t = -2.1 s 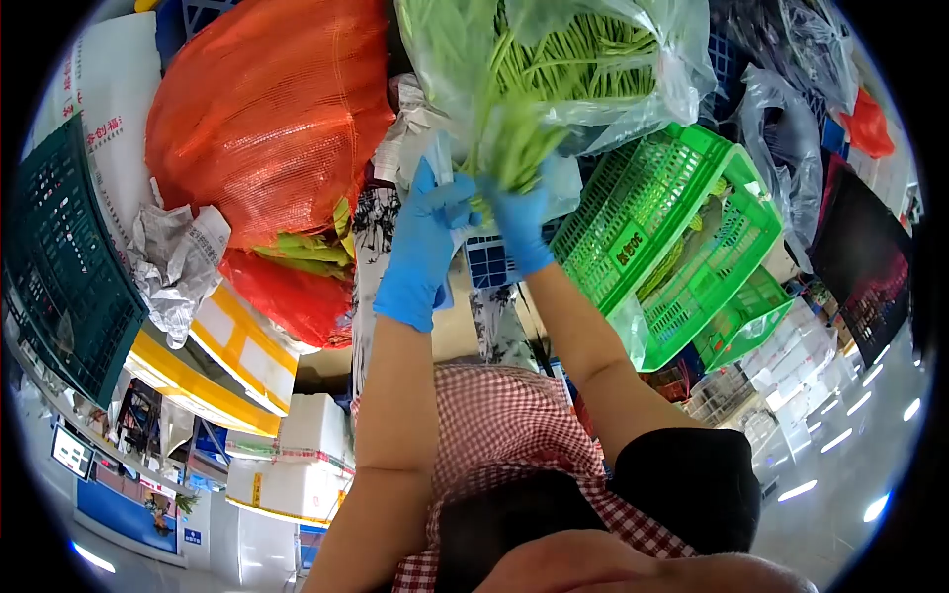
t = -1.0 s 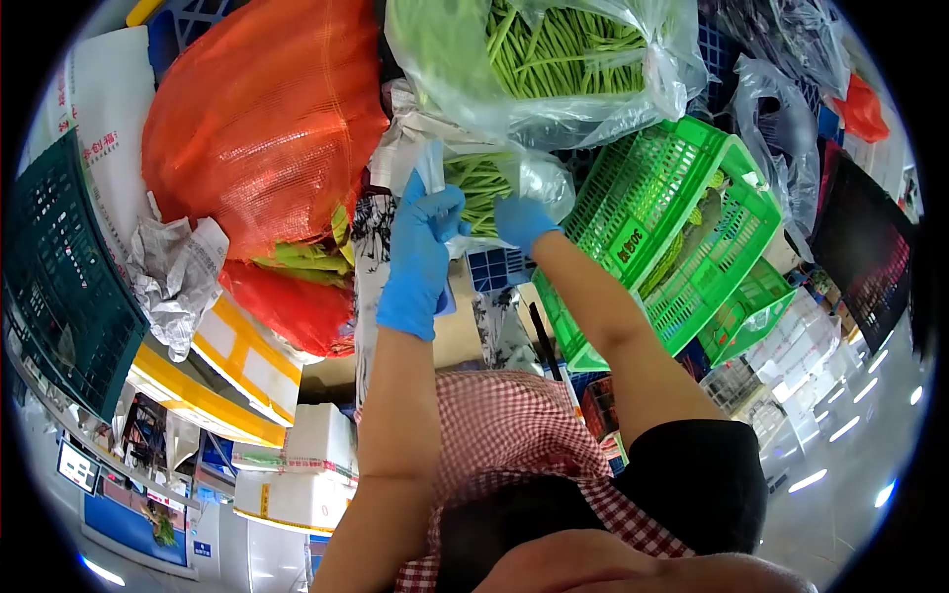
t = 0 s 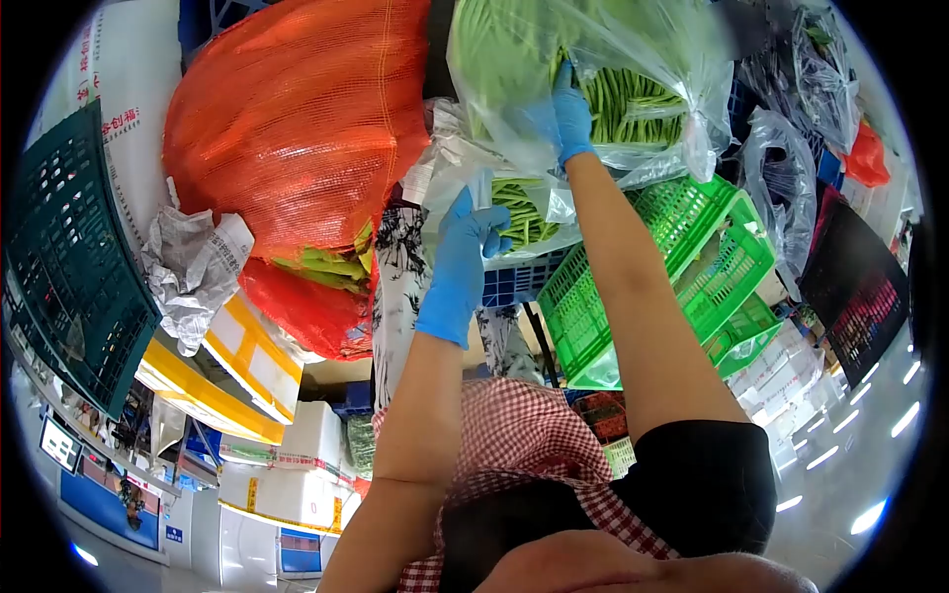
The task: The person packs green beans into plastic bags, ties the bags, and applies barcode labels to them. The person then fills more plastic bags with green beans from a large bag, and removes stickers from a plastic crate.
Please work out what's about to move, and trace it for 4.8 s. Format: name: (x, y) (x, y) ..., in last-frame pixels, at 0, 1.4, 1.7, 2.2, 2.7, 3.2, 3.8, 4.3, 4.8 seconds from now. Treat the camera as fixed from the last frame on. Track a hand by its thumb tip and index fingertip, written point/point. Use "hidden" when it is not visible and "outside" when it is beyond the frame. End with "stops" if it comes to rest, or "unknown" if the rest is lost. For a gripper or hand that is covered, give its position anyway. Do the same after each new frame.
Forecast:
small clear plastic bag of green beans: (512, 212) (534, 233) (530, 223) (530, 223) (491, 201) (483, 201) (517, 213) (543, 232) (536, 233)
handful of green beans: hidden (585, 164) (531, 223) hidden hidden hidden hidden hidden hidden
handful of green beans: hidden hidden hidden hidden hidden hidden (559, 71) (535, 182) hidden
left hand: (500, 214)/(493, 182) (520, 230)/(506, 195) (528, 242)/(511, 201) (525, 223)/(504, 186) (510, 200)/(489, 173) (510, 197)/(486, 174) (514, 210)/(497, 186) (513, 233)/(494, 191) (509, 231)/(490, 197)
right hand: (521, 104)/(572, 66) (551, 203)/(557, 177) (515, 265)/(508, 244) (561, 39)/(584, 23) outside (492, 8)/(504, 0) (573, 28)/(589, 15) (510, 216)/(558, 174) (568, 134)/(572, 124)

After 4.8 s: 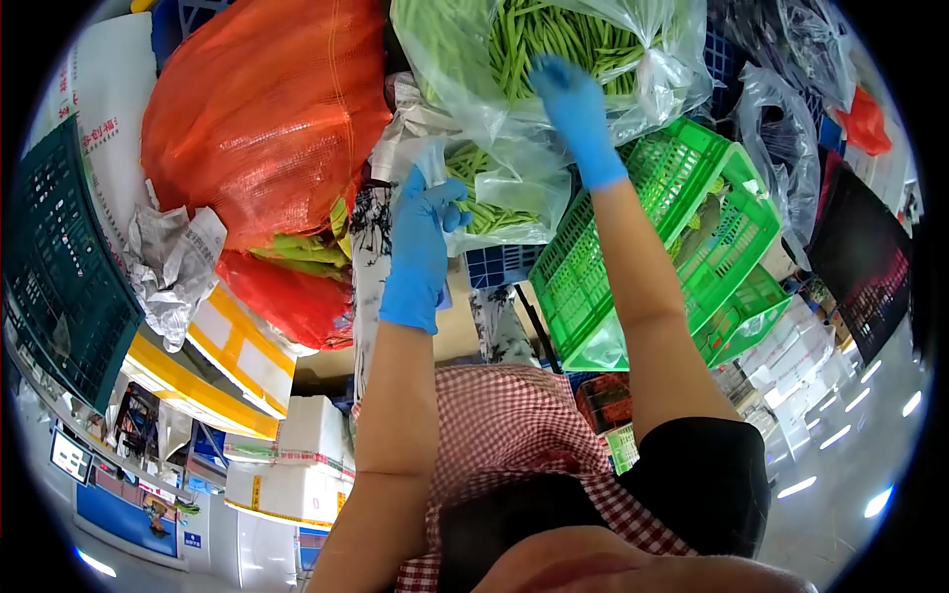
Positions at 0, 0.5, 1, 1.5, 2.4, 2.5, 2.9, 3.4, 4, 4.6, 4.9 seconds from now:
small clear plastic bag of green beans: (492, 190) (472, 187) (474, 189) (487, 201) (547, 492) (540, 498) (392, 569) (261, 580) (216, 565) (194, 559) (196, 554)
handful of green beans: hidden hidden (541, 69) (465, 207) hidden hidden hidden hidden hidden hidden hidden
left hand: (457, 188)/(440, 157) (449, 184)/(443, 156) (449, 187)/(443, 158) (439, 209)/(442, 187) (526, 573)/(527, 551) (514, 571)/(515, 556) (373, 573)/(376, 564) (287, 581)/(286, 578) (240, 570)/(234, 564) (214, 580)/(202, 570) (215, 575)/(210, 568)
right hand: (523, 84)/(531, 76) (474, 77)/(526, 48) (542, 47)/(538, 40) (466, 242)/(464, 222) (630, 442)/(643, 424) (620, 453)/(632, 443) (445, 573)/(447, 573) (253, 591)/(253, 592) (190, 565)/(189, 565) (161, 539)/(162, 539) (148, 523)/(147, 524)

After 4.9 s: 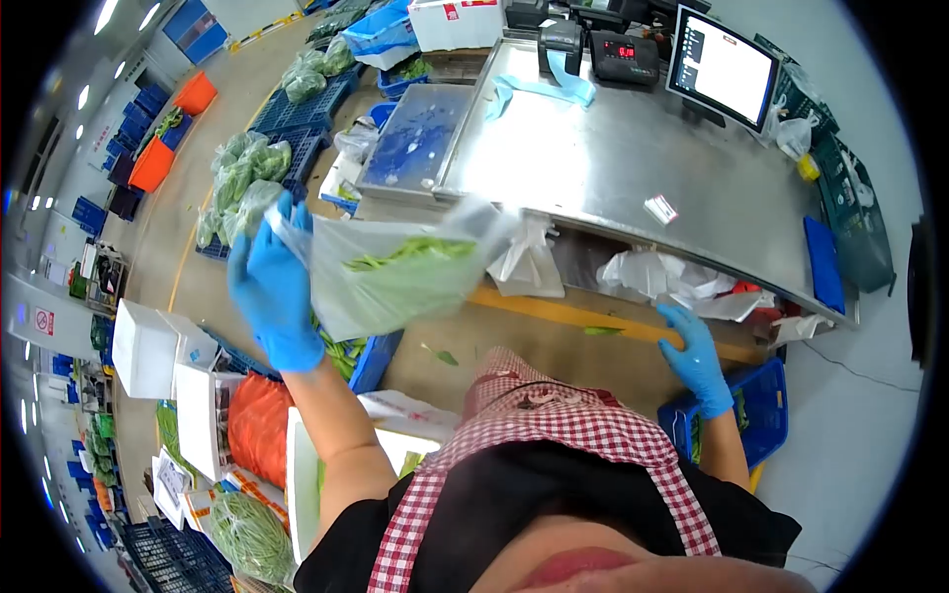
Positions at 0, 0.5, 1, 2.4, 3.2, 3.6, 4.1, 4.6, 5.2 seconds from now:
small clear plastic bag of green beans: (400, 267) (374, 107) (416, 128) (411, 49) (510, 103) (518, 118) (525, 136) (526, 151) (523, 148)
left hand: (242, 235)/(279, 198) (337, 49)/(352, 42) (385, 132)/(387, 134) outside (526, 61)/(547, 50) (532, 82)/(543, 80) (512, 100)/(519, 113) (485, 92)/(487, 93) (507, 117)/(515, 117)
right hand: (665, 344)/(665, 309) (548, 232)/(551, 225) (542, 191)/(543, 187) (560, 118)/(571, 117) (552, 76)/(536, 67) (555, 55)/(556, 62) (577, 76)/(574, 77) (589, 126)/(584, 124) (561, 112)/(562, 112)

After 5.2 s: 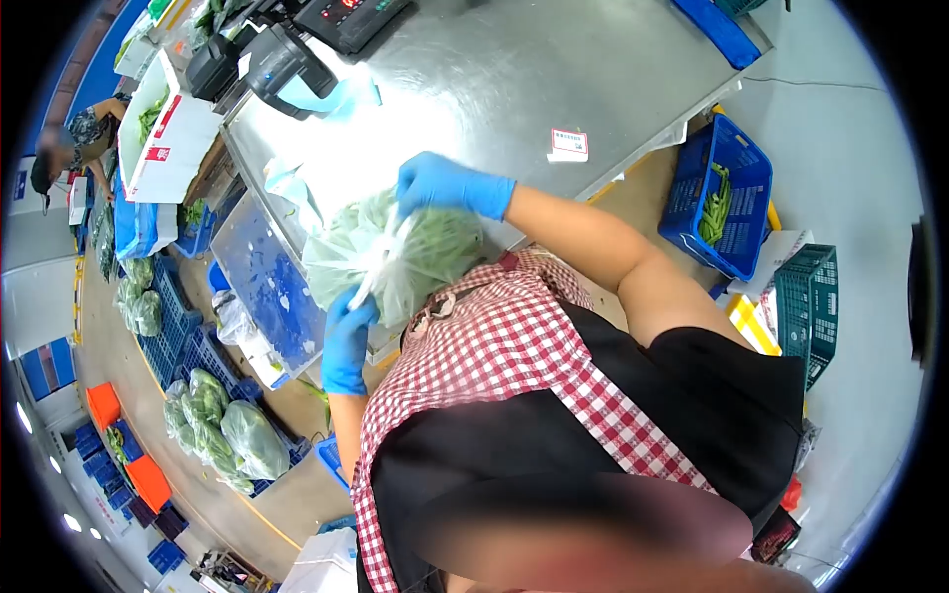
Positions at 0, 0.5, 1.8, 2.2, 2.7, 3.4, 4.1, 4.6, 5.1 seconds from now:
small clear plastic bag of green beans: (393, 255) (388, 252) (388, 252) (388, 252) (388, 252) (390, 235) (220, 396) (180, 414) (180, 414)
red and white barcode label: (568, 144) (568, 144) (433, 269) (403, 286) (377, 198) hidden hidden hidden hidden
white label backing paper: hidden hidden (418, 301) (412, 307) (409, 364) (344, 468) (342, 504) (295, 513) hidden
left hand: (372, 309)/(374, 288) (296, 327)/(300, 308) (419, 313)/(421, 298) (419, 324)/(414, 309) (423, 379)/(418, 367) (351, 477)/(351, 467) (348, 508)/(347, 504) (296, 515)/(298, 509) (312, 502)/(316, 495)
right hand: (407, 222)/(404, 214) (579, 129)/(593, 138) (389, 278)/(389, 273) (381, 290)/(386, 286) (383, 182)/(371, 170) (391, 227)/(379, 211) (189, 416)/(185, 414) (195, 491)/(194, 492) (236, 408)/(232, 399)

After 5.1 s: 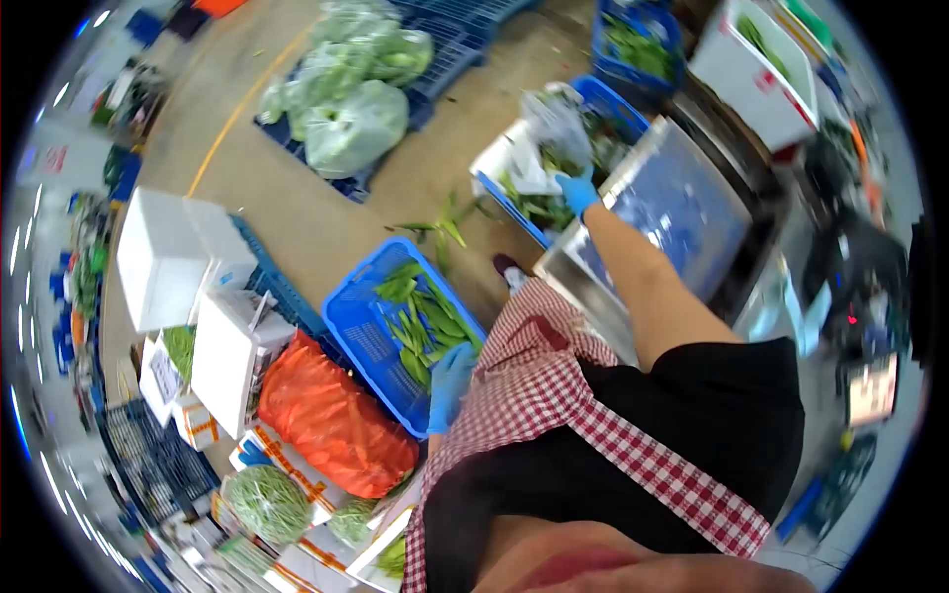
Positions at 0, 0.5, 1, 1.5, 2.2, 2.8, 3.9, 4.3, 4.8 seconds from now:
left hand: (467, 351)/(471, 348) (518, 412)/(523, 407) (642, 390)/(640, 389) (782, 530)/(774, 516) (765, 584)/(764, 580) (686, 587)/(686, 581) (650, 587)/(650, 583) (652, 580)/(660, 578) (649, 580)/(658, 580)
right hand: (547, 191)/(551, 180) (609, 403)/(608, 400) (668, 433)/(664, 430) (654, 491)/(649, 489) (622, 510)/(623, 507) (580, 557)/(581, 554) (653, 566)/(652, 562) stops

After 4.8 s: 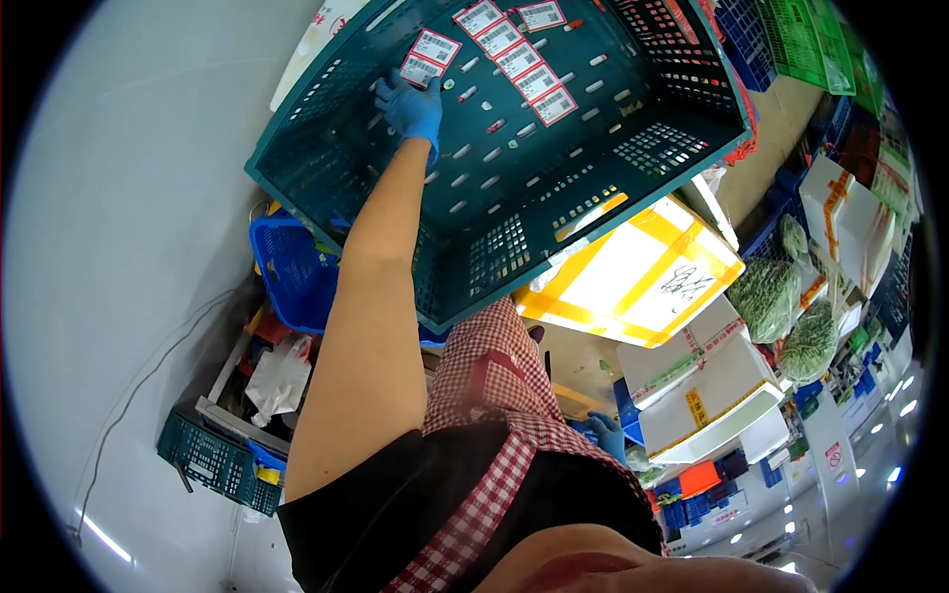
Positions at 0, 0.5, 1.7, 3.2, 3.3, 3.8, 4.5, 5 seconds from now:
red and white barcode label: (541, 16) (541, 16) (546, 20) (444, 494) hidden hidden hidden hidden
dark teal plastic crate: (497, 133) (497, 133) (497, 133) (497, 133) (497, 133) (497, 133) (517, 103) (522, 106)
left hand: (438, 83)/(390, 72) (441, 77)/(392, 67) (531, 29)/(524, 29) (584, 501)/(580, 496) (587, 489)/(585, 483) (494, 354)/(476, 327) (441, 235)/(438, 222) (435, 244)/(436, 227)
right hand: (592, 421)/(589, 415) (586, 424)/(583, 419) (570, 433)/(565, 430) (437, 496)/(433, 494) (453, 506)/(447, 503) (617, 467)/(620, 463) (596, 398)/(594, 394) (620, 358)/(619, 346)

